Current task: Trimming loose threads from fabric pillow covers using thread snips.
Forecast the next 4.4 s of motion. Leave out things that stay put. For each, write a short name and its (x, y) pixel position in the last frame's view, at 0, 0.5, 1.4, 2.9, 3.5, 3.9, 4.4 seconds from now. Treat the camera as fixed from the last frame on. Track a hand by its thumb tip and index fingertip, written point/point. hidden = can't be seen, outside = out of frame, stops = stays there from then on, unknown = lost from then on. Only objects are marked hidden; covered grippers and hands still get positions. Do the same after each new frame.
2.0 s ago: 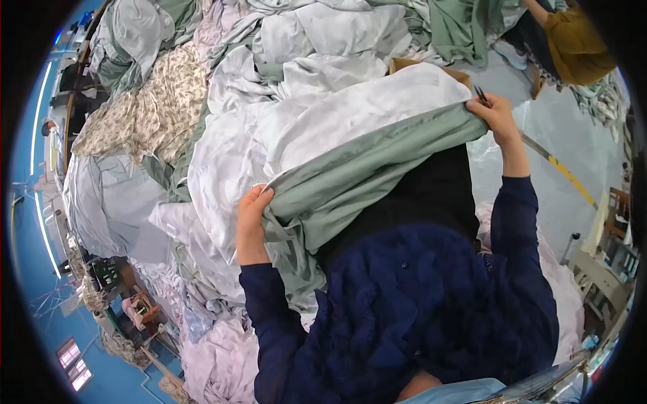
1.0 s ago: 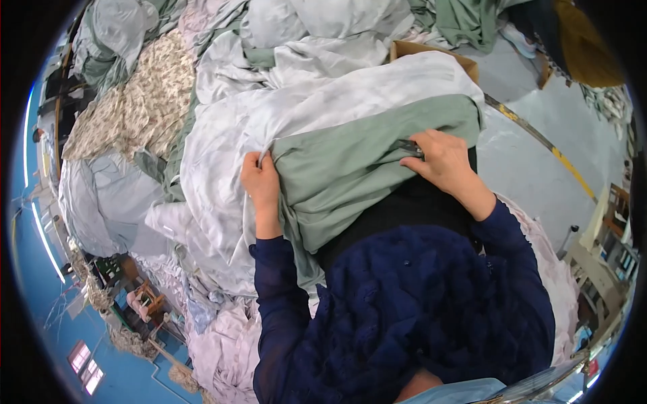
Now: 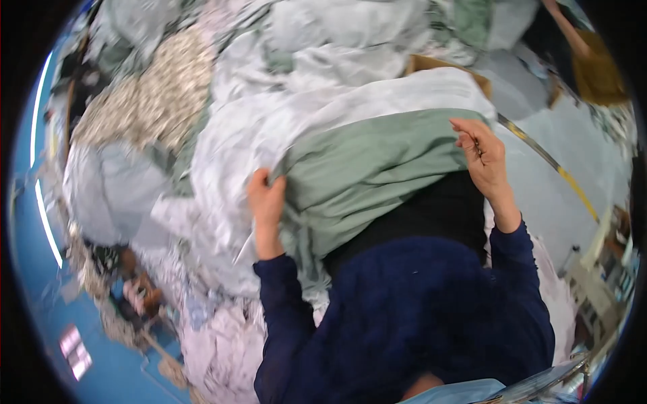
green and white fabric cover: (339, 151) (316, 167) (337, 181) (347, 164) (351, 155) stops
black thread snips: (477, 148) (361, 124) (469, 60) (524, 63) (389, 174) (385, 177) (396, 174)
left hand: (275, 178)/(271, 177) (279, 180)/(279, 177) (289, 233)/(286, 231) (277, 211)/(282, 213) (360, 180)/(365, 181) (361, 183)/(365, 186) (357, 180)/(361, 182)
right hand: (462, 134)/(454, 119) (353, 137)/(356, 135) (454, 62)/(454, 63) (518, 60)/(522, 56) (370, 185)/(368, 172) (374, 179)/(380, 174) (386, 181)/(386, 164)

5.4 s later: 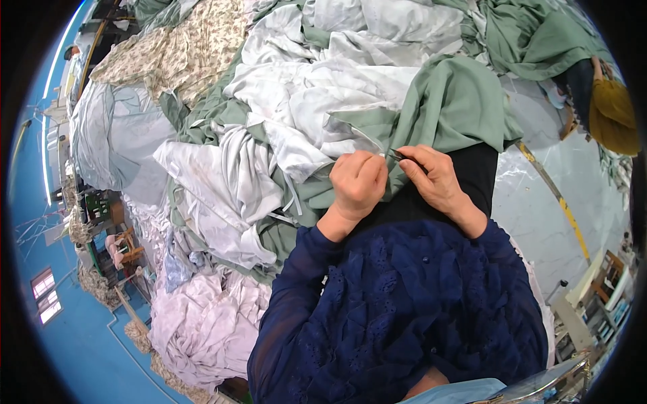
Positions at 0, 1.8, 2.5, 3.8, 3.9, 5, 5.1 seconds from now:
green and white fabric cover: (379, 121) (377, 128) (381, 128) (383, 130) (383, 130) (369, 129) (365, 133)
black thread snips: (403, 157) (413, 148) (408, 174) (407, 173) (407, 173) (386, 142) (379, 130)
left hand: (378, 159)/(381, 160) (379, 164)/(381, 166) (380, 164)/(384, 167) (385, 168)/(386, 167) (385, 168)/(386, 167) (391, 182)/(388, 173) (385, 185)/(380, 171)
right hand: (404, 163)/(401, 151) (397, 161)/(396, 156) (410, 181)/(407, 167) (406, 178)/(405, 165) (406, 178)/(405, 165) (377, 154)/(372, 139) (368, 150)/(363, 138)

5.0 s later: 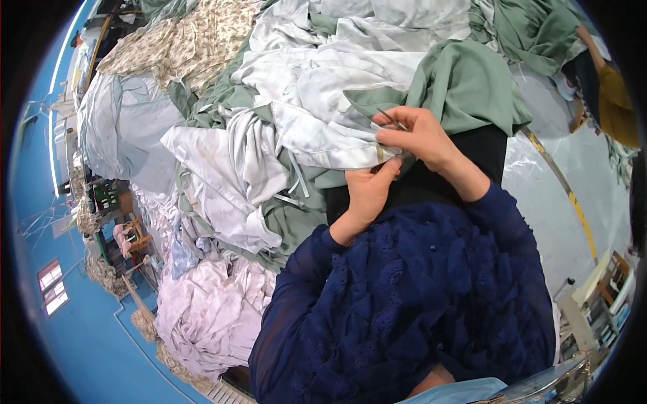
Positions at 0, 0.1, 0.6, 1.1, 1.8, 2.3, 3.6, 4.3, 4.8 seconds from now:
green and white fabric cover: (374, 106) (370, 110) (373, 106) (365, 111) (372, 110) (362, 110) (357, 102) (367, 110) (396, 89)
black thread snips: (392, 119) (384, 107) (409, 98) (416, 130) (463, 112) (473, 106) (353, 124) (513, 89) (542, 101)
left hand: (397, 159)/(394, 151) (391, 162)/(385, 148) (380, 157)/(374, 141) (394, 165)/(393, 149) (307, 142)/(305, 133) (293, 149)/(285, 147) (348, 154)/(343, 151) (333, 146)/(329, 158) (321, 121)/(316, 121)
right hand: (383, 130)/(377, 117) (373, 126)/(369, 115) (387, 112)/(387, 105) (401, 138)/(389, 125) (440, 112)/(435, 104) (456, 107)/(450, 98) (342, 142)/(347, 143) (490, 96)/(485, 97) (533, 100)/(535, 100)

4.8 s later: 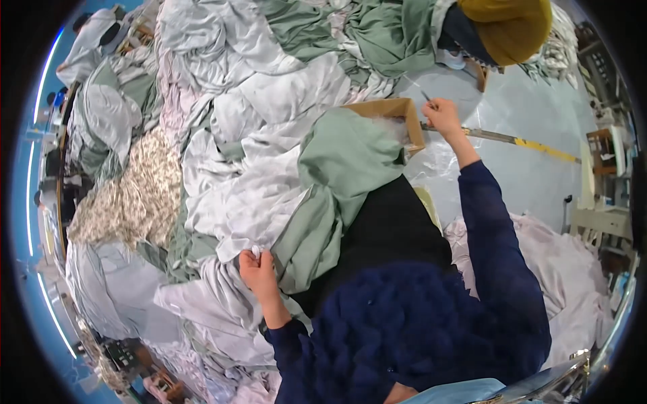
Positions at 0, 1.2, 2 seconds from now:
green and white fabric cover: (303, 192) (276, 226) (347, 177)
black thread snips: (430, 102) (318, 153) hidden
left hand: (262, 251)/(259, 253) (251, 227)/(243, 218) (259, 220)/(254, 207)
right hand: (421, 108)/(423, 106) (302, 169)/(303, 167) unknown

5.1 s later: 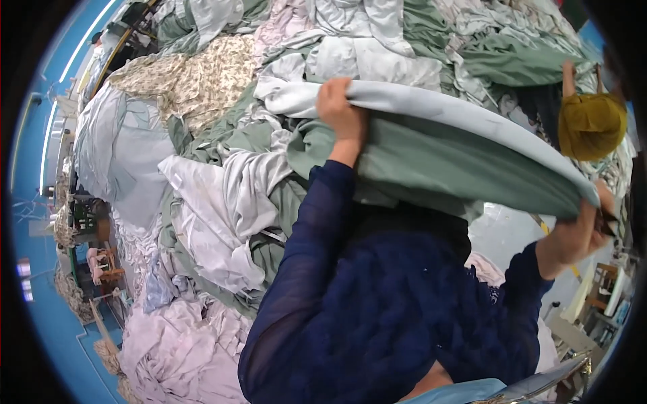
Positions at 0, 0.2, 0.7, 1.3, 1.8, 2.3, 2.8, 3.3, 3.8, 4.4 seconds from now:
green and white fabric cover: (435, 146) (442, 162) (392, 146) (390, 176) (401, 163) (382, 159) (382, 150) (389, 149) (397, 154) (383, 153)
black thread snips: (605, 220) hidden (589, 152) (561, 168) (552, 160) (515, 148) (430, 124) (442, 121) (500, 163) (409, 145)
left hand: (351, 91)/(348, 81) (286, 77)/(286, 74) (260, 83)/(258, 84) (332, 173)/(331, 154) (311, 149)/(311, 156) (311, 138)/(306, 148) (337, 119)/(325, 108) (407, 124)/(406, 130) (397, 119)/(398, 124) (392, 113)/(393, 117)
right hand: (587, 193)/(591, 188) (618, 255)/(622, 235) (582, 139)/(580, 137) (550, 159)/(550, 162) (542, 153)/(540, 160) (508, 148)/(514, 151) (428, 124)/(430, 121) (431, 120)/(431, 124) (490, 161)/(488, 162) (406, 145)/(412, 143)

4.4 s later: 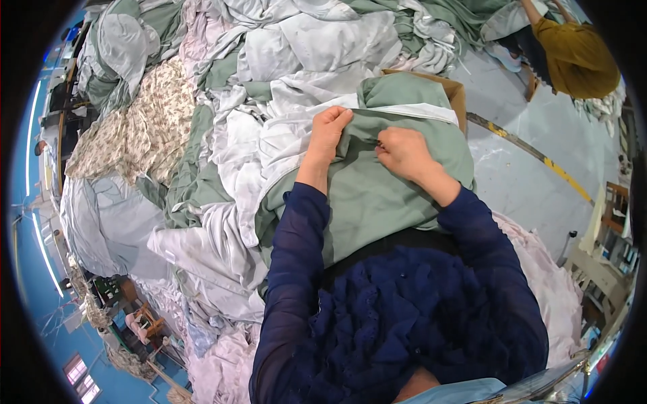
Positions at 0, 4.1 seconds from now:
green and white fabric cover: (354, 167) (187, 280)
black thread snips: (382, 146) (456, 113)
left hand: (351, 112)/(354, 116) (190, 368)/(193, 375)
right hand: (379, 147)/(385, 144) (443, 111)/(441, 106)

